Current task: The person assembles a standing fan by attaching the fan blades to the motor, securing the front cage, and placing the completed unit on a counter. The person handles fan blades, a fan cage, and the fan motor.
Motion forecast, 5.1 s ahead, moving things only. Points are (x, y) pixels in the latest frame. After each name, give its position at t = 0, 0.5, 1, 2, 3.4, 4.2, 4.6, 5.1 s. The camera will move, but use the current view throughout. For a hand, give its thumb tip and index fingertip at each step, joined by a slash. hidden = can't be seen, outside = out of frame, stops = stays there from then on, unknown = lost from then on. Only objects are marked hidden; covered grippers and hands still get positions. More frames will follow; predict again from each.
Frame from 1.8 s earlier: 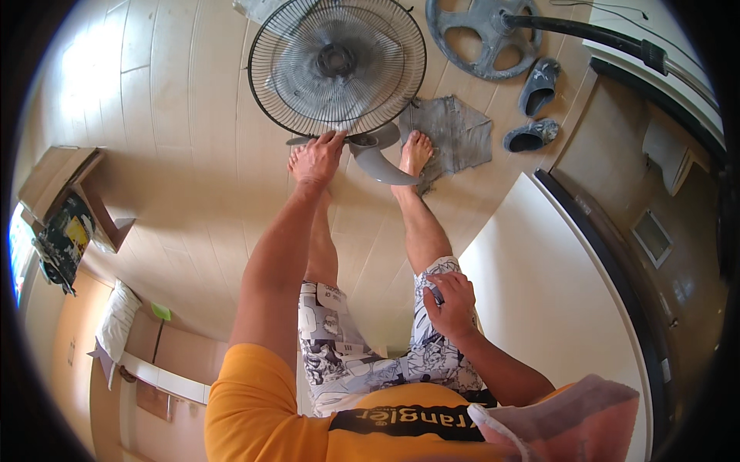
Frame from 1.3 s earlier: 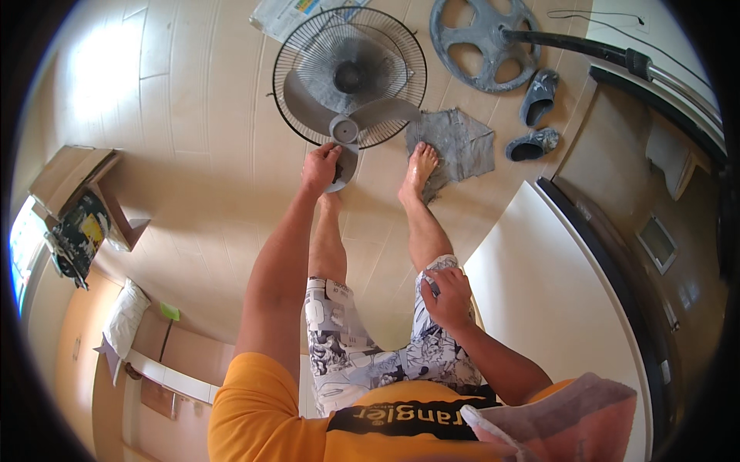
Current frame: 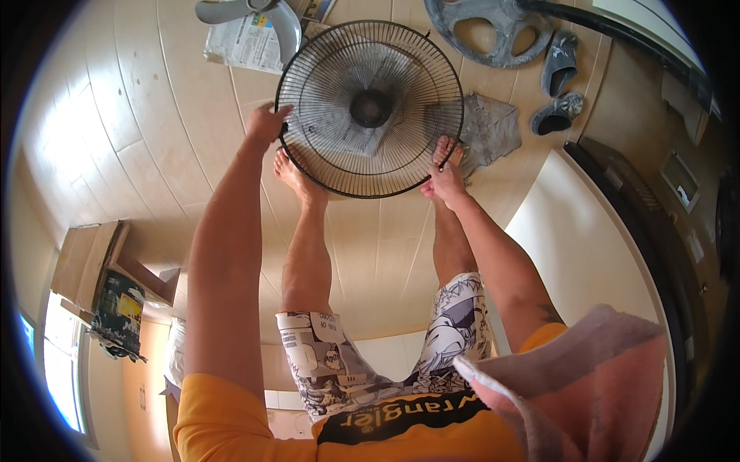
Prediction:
black wire rear fan cage: (370, 109) (345, 120) (333, 125) hidden (634, 447) hidden hidden hidden
black ring lock nut: hidden hidden (258, 243) hidden outside hidden hidden hidden
black blade cap knob: hidden hidden (238, 235) hidden outside hidden hidden hidden
left hand: (287, 102)/(273, 105) (253, 154)/(249, 158) (244, 218)/(250, 218) (258, 291)/(217, 283) outside unknown
right hand: (430, 163)/(431, 167) (425, 150)/(432, 141) (469, 129)/(458, 125) unknown

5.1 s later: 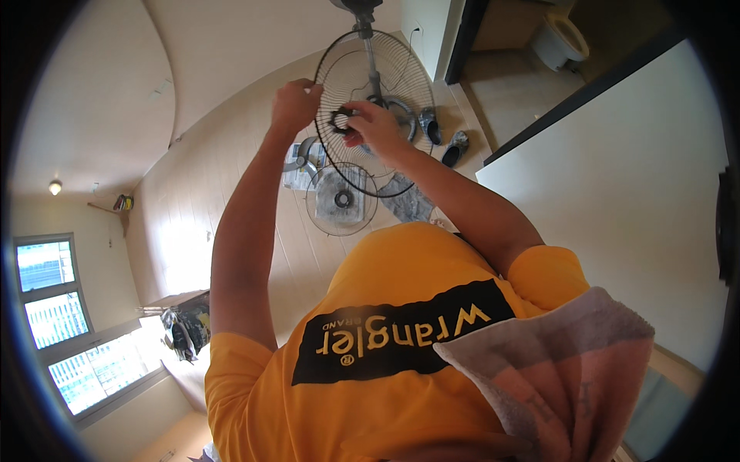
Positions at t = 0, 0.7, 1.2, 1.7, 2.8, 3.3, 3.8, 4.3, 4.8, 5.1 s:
black wire rear fan cage: (375, 112) (369, 24) outside outside (372, 23) (362, 9) stops
black ring lock nut: (342, 121) (414, 63) (488, 2) hidden (454, 25) (446, 17) (439, 19) (444, 22) (439, 33) (436, 34)
black blade cap knob: hidden hidden hidden hidden (258, 36) (276, 44) hidden hidden hidden hidden
left hand: (320, 87)/(314, 86) outside outside outside (245, 23)/(258, 22) (286, 39)/(284, 41) (282, 27)/(284, 21) (285, 22)/(288, 17) (288, 10)/(291, 5) (289, 7)/(291, 1)
right hand: (351, 120)/(345, 111) (417, 67)/(414, 55) outside (513, 111)/(514, 114) (451, 19)/(448, 23) (436, 10)/(433, 14) (426, 13)/(427, 18) (429, 17)/(433, 22) (425, 26)/(428, 31) (427, 26)/(431, 34)

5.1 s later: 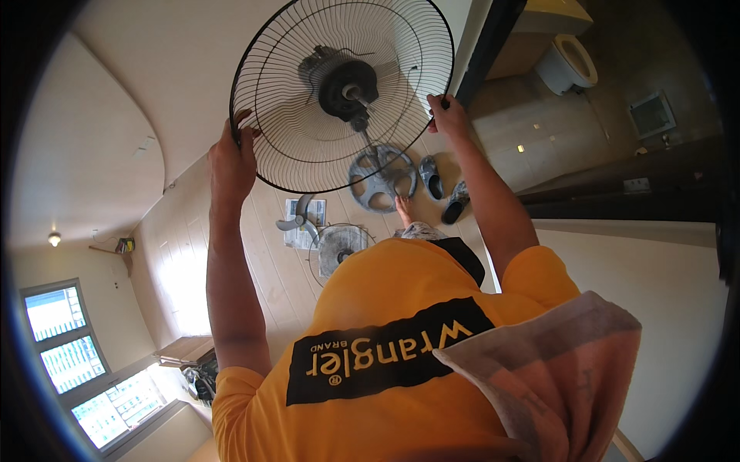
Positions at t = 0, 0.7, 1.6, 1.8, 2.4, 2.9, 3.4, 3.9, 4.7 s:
black ring lock nut: (444, 104) (362, 100) (362, 94) (357, 95) (357, 95) (357, 95) (360, 90) stops
right hand: (432, 95)/(437, 102) (359, 121)/(364, 87) (357, 110)/(368, 83) (348, 110)/(372, 71) (356, 119)/(380, 65) (349, 113)/(374, 68) (352, 90)/(382, 91) (365, 77)/(379, 102) (353, 108)/(386, 91)

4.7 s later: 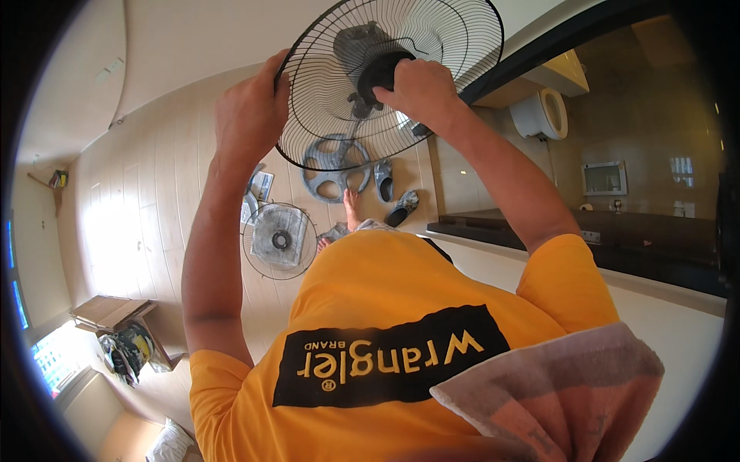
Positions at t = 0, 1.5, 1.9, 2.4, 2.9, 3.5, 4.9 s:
black wire rear fan cage: (388, 76) (391, 77) (391, 73) (394, 77) (387, 76) (390, 74) (392, 92)
left hand: (284, 76)/(286, 55) (287, 77)/(288, 54) (290, 75)/(290, 49) (285, 75)/(287, 56) (280, 80)/(278, 63) (290, 77)/(293, 52) (276, 94)/(258, 69)
right hand: (377, 94)/(412, 90) (405, 71)/(392, 96) (377, 91)/(420, 91) (389, 83)/(423, 82) (407, 73)/(393, 99) (386, 73)/(412, 97) (438, 97)/(400, 120)

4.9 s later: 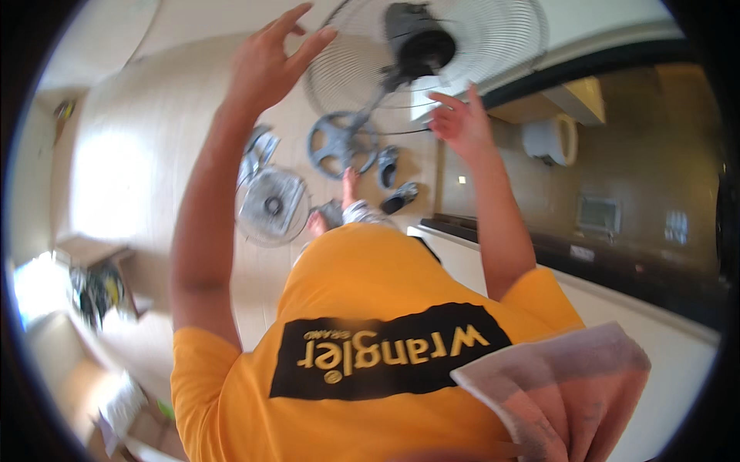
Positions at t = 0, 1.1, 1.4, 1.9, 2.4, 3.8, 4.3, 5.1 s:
gray three-blade fan propeller: (252, 150) (252, 150) (242, 141) (260, 196) (414, 185) (476, 139) (469, 120) (462, 102)
left hand: (320, 35)/(308, 10) (306, 247)/(305, 246) (282, 239)/(284, 237) (253, 210)/(258, 215) (400, 197)/(386, 208) (435, 74)/(433, 84) (429, 73)/(438, 78) (442, 81)/(445, 91)
right hand: (471, 87)/(428, 100) (262, 160)/(271, 158) (250, 153)/(255, 154) (272, 230)/(281, 232) (410, 224)/(417, 192) (445, 156)/(473, 134) (439, 137)/(470, 118) (463, 113)/(448, 108)

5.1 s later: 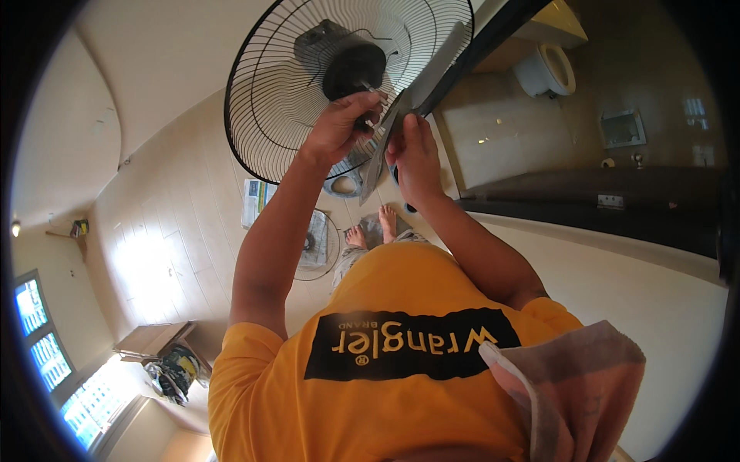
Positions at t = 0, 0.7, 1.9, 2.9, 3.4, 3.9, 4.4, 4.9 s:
gray three-blade fan propeller: (400, 110) (396, 119) (369, 89) (375, 97) (368, 87) (373, 88) stops
black blade cap knob: (363, 121) hidden (196, 96) (396, 143) (383, 99) stops
left hand: (372, 95)/(384, 100) (383, 104)/(395, 110) (218, 63)/(220, 58) (382, 148)/(383, 128) (361, 94)/(355, 65) (363, 95)/(363, 69) stops
right hand: (409, 118)/(397, 115) (407, 125)/(405, 128) (355, 100)/(382, 96) (396, 163)/(399, 127) (379, 115)/(388, 93) (375, 112)/(392, 95) (380, 110)/(400, 98) (383, 109)/(400, 105)

